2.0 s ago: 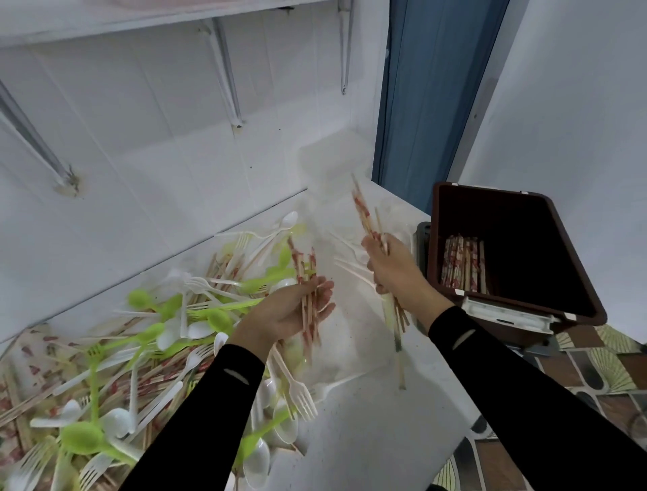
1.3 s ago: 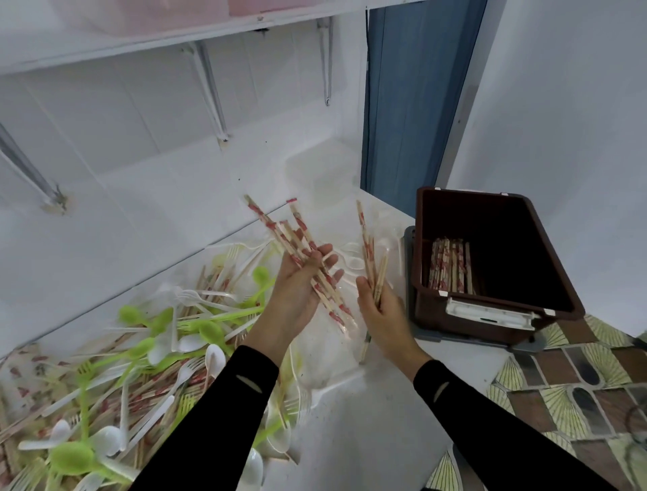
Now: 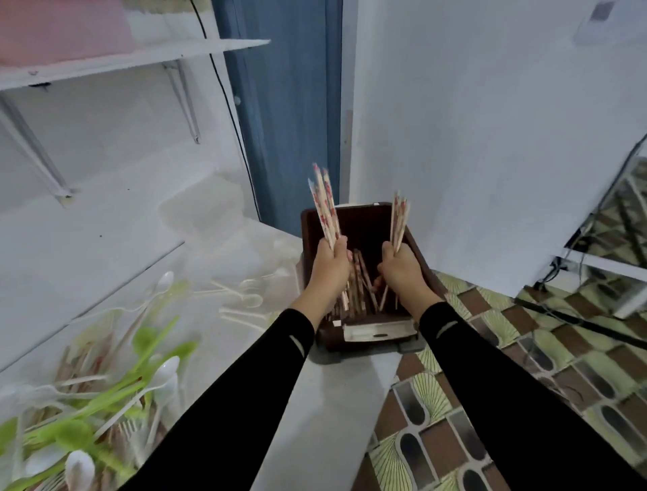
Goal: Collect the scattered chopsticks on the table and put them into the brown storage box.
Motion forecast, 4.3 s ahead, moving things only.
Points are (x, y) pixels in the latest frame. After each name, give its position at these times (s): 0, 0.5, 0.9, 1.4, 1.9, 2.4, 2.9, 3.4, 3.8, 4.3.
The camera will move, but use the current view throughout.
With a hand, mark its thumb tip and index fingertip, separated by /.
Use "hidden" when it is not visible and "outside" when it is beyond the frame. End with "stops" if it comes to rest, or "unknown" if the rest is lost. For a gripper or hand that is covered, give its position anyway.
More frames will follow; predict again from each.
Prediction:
bunch of wrapped chopsticks: (331, 228) (338, 269) (334, 277) hidden hidden hidden hidden hidden hidden hidden
bunch of wrapped chopsticks: (394, 243) (374, 263) (366, 276) hidden hidden hidden hidden hidden hidden hidden
thick bunch of wrapped chopsticks: hidden hidden hidden hidden hidden (66, 375) (78, 371) (83, 364) (62, 342) (57, 365)
left hand: (341, 237)/(345, 241) (347, 290)/(320, 265) (350, 298)/(342, 298) (270, 272)/(287, 266) (90, 397)/(107, 386) (73, 404)/(92, 386) (97, 385)/(51, 376) (86, 387)/(77, 385) (74, 341)/(68, 353) (82, 375)/(90, 370)
right hand: (381, 237)/(377, 253) (365, 270)/(384, 270) (368, 298)/(364, 300) (311, 251)/(298, 253) (195, 349)/(179, 359) (117, 375)/(98, 380) (116, 368)/(112, 370) (148, 356)/(128, 356) (134, 331)/(135, 331) (109, 358)/(100, 358)

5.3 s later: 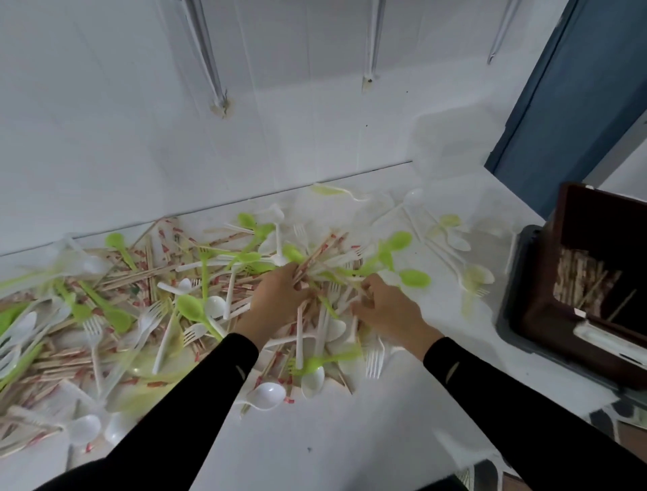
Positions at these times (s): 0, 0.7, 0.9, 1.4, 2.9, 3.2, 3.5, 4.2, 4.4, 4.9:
thick bunch of wrapped chopsticks: (308, 263) (306, 269) (305, 288) (312, 278) (280, 220) (273, 233) (274, 234) (283, 234) (285, 234) (248, 219)
thin bunch of wrapped chopsticks: (359, 291) (350, 286) (358, 288) (394, 241) (362, 281) (365, 263) (386, 243) (391, 291) (390, 292) (398, 242)
left hand: (317, 290)/(301, 285) (313, 295)/(302, 289) (312, 324)/(303, 298) (307, 308)/(297, 293) (284, 208)/(282, 215) (284, 227)/(277, 231) (280, 223)/(287, 234) (306, 238)/(301, 237) (300, 247)/(306, 256) (268, 213)/(266, 212)
right hand: (351, 301)/(362, 290) (349, 302)/(357, 300) (356, 300)/(363, 290) (398, 261)/(396, 257) (352, 279)/(363, 274) (356, 267)/(366, 271) (374, 248)/(399, 255) (377, 260)/(377, 256) (380, 278)/(387, 267) (397, 248)/(414, 255)

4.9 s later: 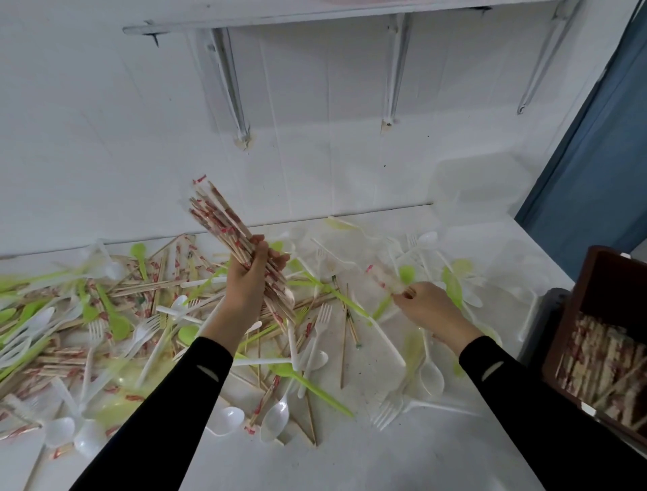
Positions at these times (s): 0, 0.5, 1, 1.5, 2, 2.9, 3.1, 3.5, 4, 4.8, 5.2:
thick bunch of wrapped chopsticks: (244, 248) (270, 274) (246, 246) (281, 260) (310, 288) (276, 232) (279, 234) (316, 249) (335, 279) (534, 193) outside
thin bunch of wrapped chopsticks: (396, 289) (373, 277) (349, 307) (358, 307) (387, 328) (396, 335) (393, 326) (389, 307) (387, 282) (635, 233) outside
left hand: (264, 244)/(264, 243) (300, 277)/(299, 278) (271, 244)/(285, 255) (298, 273)/(292, 280) (307, 303)/(302, 301) (297, 233)/(298, 238) (302, 235)/(299, 247) (344, 244)/(345, 253) (357, 287)/(361, 291) (574, 202)/(554, 223) outside
right hand: (395, 294)/(411, 305) (371, 283)/(370, 289) (339, 317)/(353, 319) (359, 320)/(366, 312) (361, 300)/(365, 319) (371, 299)/(366, 299) (371, 304)/(356, 304) (363, 261)/(346, 263) (373, 274)/(365, 278) (615, 218)/(587, 225) outside

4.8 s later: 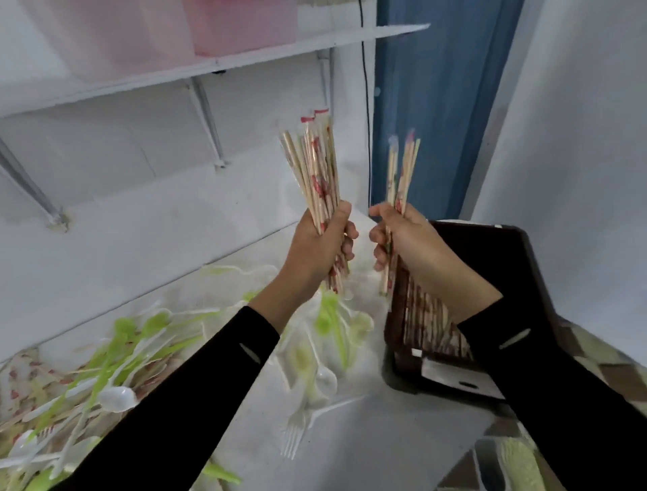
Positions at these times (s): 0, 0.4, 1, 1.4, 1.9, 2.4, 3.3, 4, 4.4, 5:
thick bunch of wrapped chopsticks: (322, 202) (454, 228) (438, 288) (439, 298) (438, 302) (435, 304) hidden hidden hidden hidden
thin bunch of wrapped chopsticks: (396, 211) (490, 262) (482, 298) (469, 307) (472, 308) (470, 312) hidden hidden hidden hidden
thick bunch of wooden chopsticks: hidden hidden hidden hidden hidden hidden (177, 391) (177, 391) (170, 402) (162, 416)
green plastic fork: (197, 470) (197, 470) (197, 470) (197, 470) (197, 470) (197, 470) (197, 470) (197, 470) (197, 470) (225, 452)
left hand: (348, 202)/(348, 220) (475, 238)/(475, 238) (448, 307)/(424, 270) (454, 313)/(431, 270) (450, 312)/(442, 266) (425, 317)/(432, 299) (110, 414)/(122, 410) (102, 459)/(121, 447) (127, 431)/(114, 415) (91, 450)/(118, 428)
right hand: (381, 203)/(369, 214) (477, 265)/(460, 277) (471, 308)/(487, 302) (458, 315)/(471, 299) (476, 313)/(471, 299) (465, 317)/(458, 313) (185, 401)/(179, 406) (185, 429)/(167, 416) (240, 382)/(237, 376) (215, 431)/(210, 416)

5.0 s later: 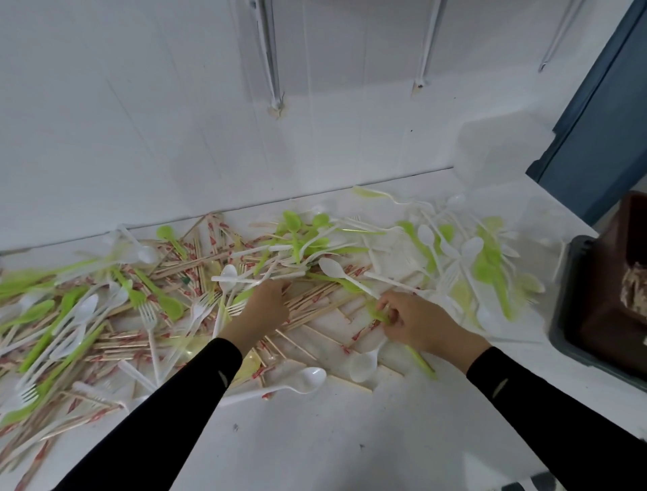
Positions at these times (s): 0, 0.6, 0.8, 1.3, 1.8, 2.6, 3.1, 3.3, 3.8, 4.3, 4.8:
thick bunch of wooden chopsticks: (301, 301) (315, 295) (312, 292) (302, 251) (266, 214) (271, 258) (284, 300) (288, 340) (316, 350) (285, 318) (279, 267)
thin bunch of wooden chopsticks: hidden (366, 330) (377, 326) (402, 259) (392, 308) (380, 295) (329, 268) (325, 306) (343, 303) (337, 291) (339, 263)
green plastic fork: (402, 342) (428, 321) (437, 314) (456, 299) stops
left hand: (278, 302)/(294, 294) (327, 297)/(317, 280) (309, 292)/(310, 282) (301, 263)/(292, 269) (288, 212)/(285, 240) (287, 255)/(299, 262) (289, 319)/(269, 326) (287, 358)/(281, 347) (305, 359)/(315, 347) (275, 321)/(274, 307) (269, 276)/(266, 276)
right hand: (383, 325)/(378, 311) (393, 338)/(374, 319) (390, 331)/(389, 326) (398, 261)/(388, 260) (377, 296)/(382, 294) (380, 297)/(388, 301) (330, 284)/(326, 272) (318, 320)/(327, 317) (327, 315)/(350, 312) (339, 304)/(345, 301) (335, 273)/(346, 285)

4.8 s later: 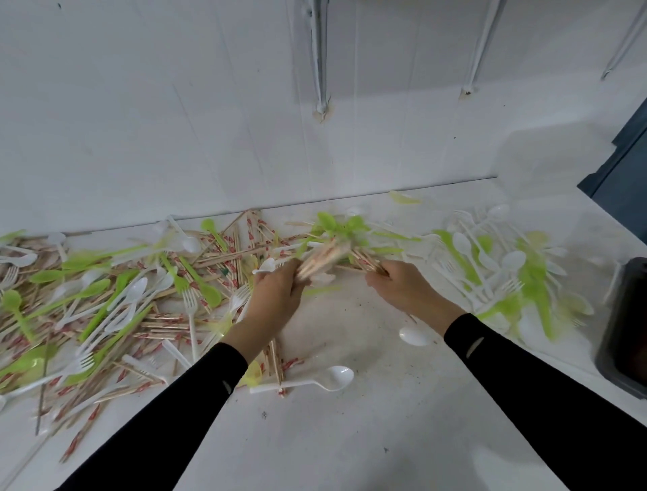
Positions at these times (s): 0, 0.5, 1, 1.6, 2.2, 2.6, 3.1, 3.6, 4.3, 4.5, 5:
thick bunch of wooden chopsticks: (311, 265) (291, 251) (308, 277) (282, 269) (381, 236) (630, 195) outside outside outside outside outside
thin bunch of wooden chopsticks: (374, 266) (397, 241) (380, 268) (370, 258) (477, 213) outside outside outside outside outside outside
left hand: (304, 274)/(302, 273) (306, 250)/(308, 262) (321, 283)/(320, 288) (297, 276)/(293, 294) (397, 248)/(390, 274) outside/(637, 234) outside outside outside outside outside
right hand: (369, 276)/(379, 289) (388, 244)/(377, 243) (360, 262)/(365, 293) (361, 255)/(366, 254) (463, 199)/(450, 208) outside outside outside outside outside outside

